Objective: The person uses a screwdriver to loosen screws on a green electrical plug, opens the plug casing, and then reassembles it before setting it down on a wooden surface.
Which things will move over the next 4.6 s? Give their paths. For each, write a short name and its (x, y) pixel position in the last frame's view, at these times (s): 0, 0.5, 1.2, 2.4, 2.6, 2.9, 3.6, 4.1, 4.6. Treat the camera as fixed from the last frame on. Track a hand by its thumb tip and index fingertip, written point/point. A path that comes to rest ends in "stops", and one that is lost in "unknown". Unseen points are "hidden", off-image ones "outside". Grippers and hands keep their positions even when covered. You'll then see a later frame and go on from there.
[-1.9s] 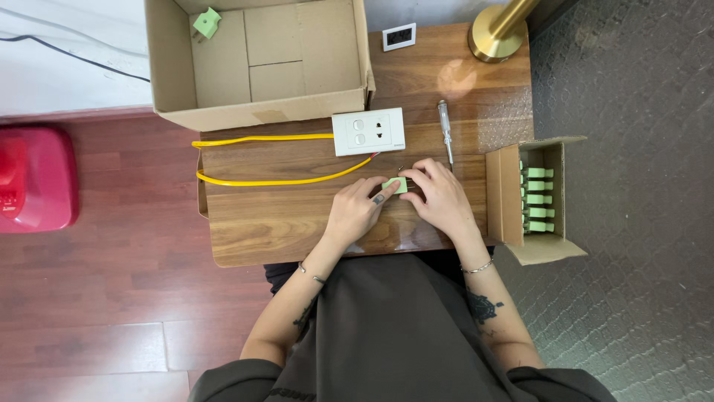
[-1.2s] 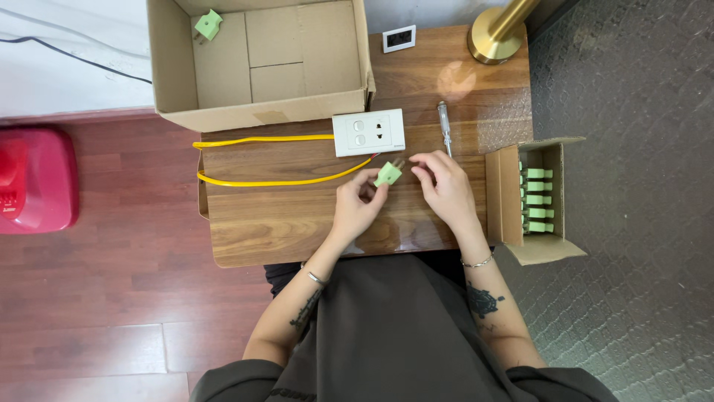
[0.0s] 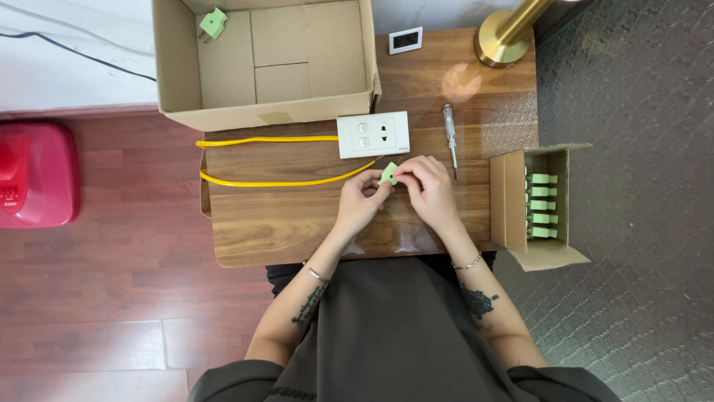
clear-handled screwdriver: (451, 134) (451, 134) (452, 129) (422, 187) stops
right hand: (396, 174)/(397, 175) (393, 175)/(394, 175) (444, 130)/(460, 112) (426, 190)/(430, 188) (424, 190)/(427, 189) (416, 193)/(424, 193) (417, 194)/(420, 189) (416, 195)/(424, 193) (421, 198)/(423, 189)

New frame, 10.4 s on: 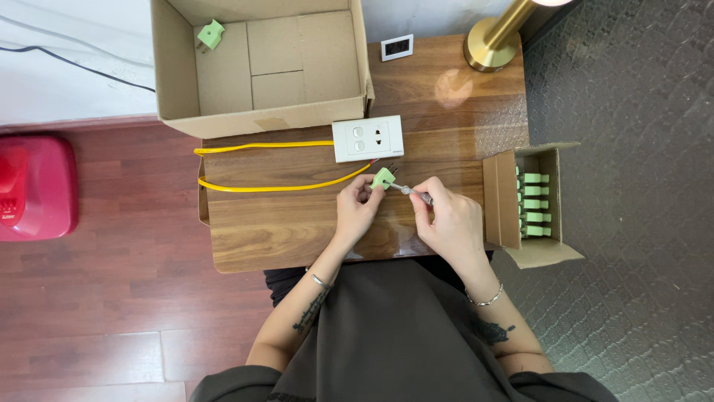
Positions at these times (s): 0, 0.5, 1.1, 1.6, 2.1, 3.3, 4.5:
clear-handled screwdriver: (412, 193) (412, 193) (410, 195) (412, 195) (416, 196) (429, 153) (390, 140)
left hand: (378, 189)/(380, 180) (380, 188)/(383, 179) (379, 188)/(381, 178) (381, 188)/(383, 177) (383, 190)/(384, 177) (386, 188)/(383, 180) (497, 117)/(492, 121)
right hand: (413, 197)/(418, 195) (408, 193)/(422, 197) (408, 197)/(420, 201) (405, 193)/(424, 202) (413, 191)/(428, 200) (425, 166)/(435, 160) (476, 174)/(519, 133)

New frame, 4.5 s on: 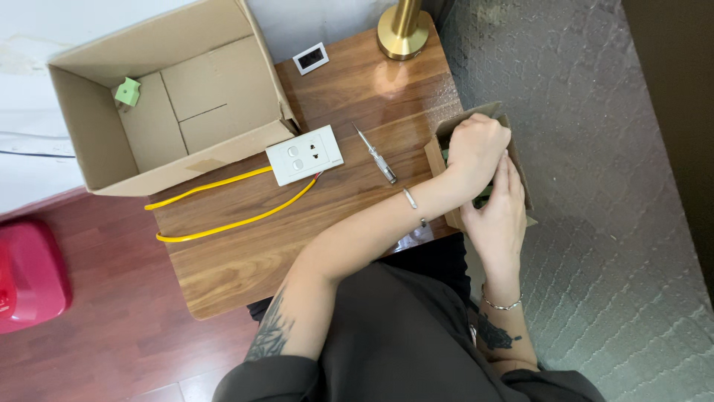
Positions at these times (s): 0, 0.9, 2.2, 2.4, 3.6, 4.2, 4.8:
green electrical plug: (127, 92) (127, 92) (288, 98) (336, 167) (381, 202) (380, 194) (375, 195)
clear-handled screwdriver: (377, 157) (377, 157) (424, 174) (427, 173) (425, 166) (434, 181) (407, 183)
left hand: (483, 130)/(479, 134) (433, 123)/(430, 123) (296, 109)/(298, 80) (345, 171)/(338, 159) (394, 208)/(373, 198) (378, 205)/(373, 194) (387, 204)/(380, 188)
right hand: (463, 190)/(503, 148) (450, 194)/(450, 175) (427, 199)/(433, 179) (427, 194)/(434, 175) (424, 180)/(439, 174) (426, 180)/(436, 175) (396, 179)/(413, 178)

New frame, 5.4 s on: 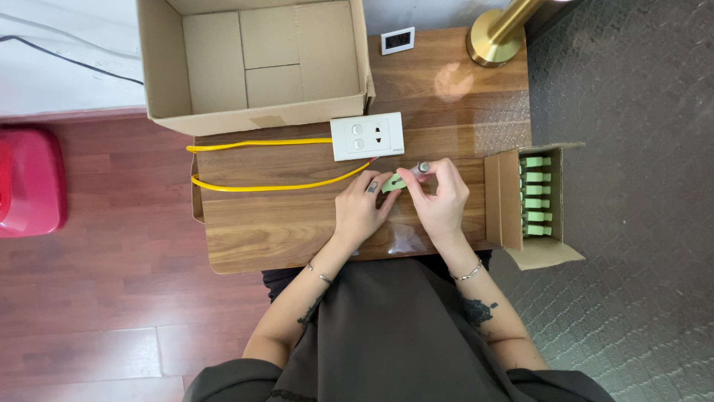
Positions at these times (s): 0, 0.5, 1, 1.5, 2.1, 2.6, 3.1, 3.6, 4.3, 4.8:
clear-handled screwdriver: (415, 172) (409, 178) (404, 184) (402, 183) (398, 178) (400, 182) (402, 185) (399, 180) stops
right hand: (400, 168)/(421, 175) (402, 177)/(400, 175) (392, 188)/(397, 180) (386, 198)/(390, 167) (397, 183)/(384, 161) (397, 183)/(389, 177) (387, 193)/(394, 179) (388, 196)/(387, 166) (399, 184)/(390, 164) (398, 180)/(396, 167)

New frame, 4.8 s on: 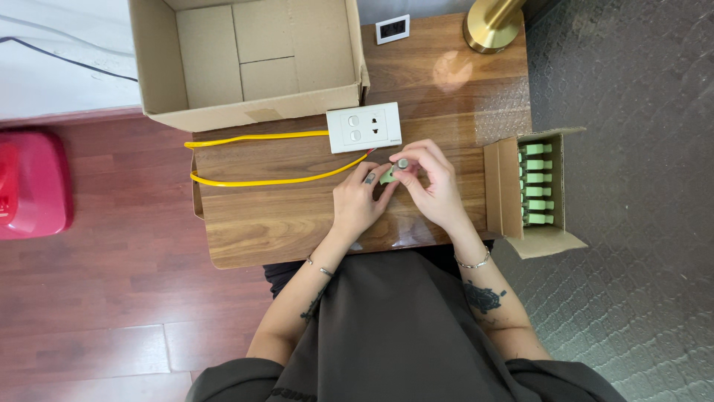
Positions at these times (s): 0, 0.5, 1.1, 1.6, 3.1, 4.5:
clear-handled screwdriver: (399, 166) (445, 125) (440, 123) stops
left hand: (393, 183)/(389, 169) (394, 183)/(389, 168) (394, 182)/(389, 168) (390, 186)/(386, 165) (386, 199)/(385, 182) (386, 200)/(386, 183)
right hand: (394, 169)/(392, 157) (445, 133)/(454, 136) (442, 142)/(449, 143) (417, 163)/(417, 159) (404, 179)/(408, 160) (410, 179)/(409, 180)

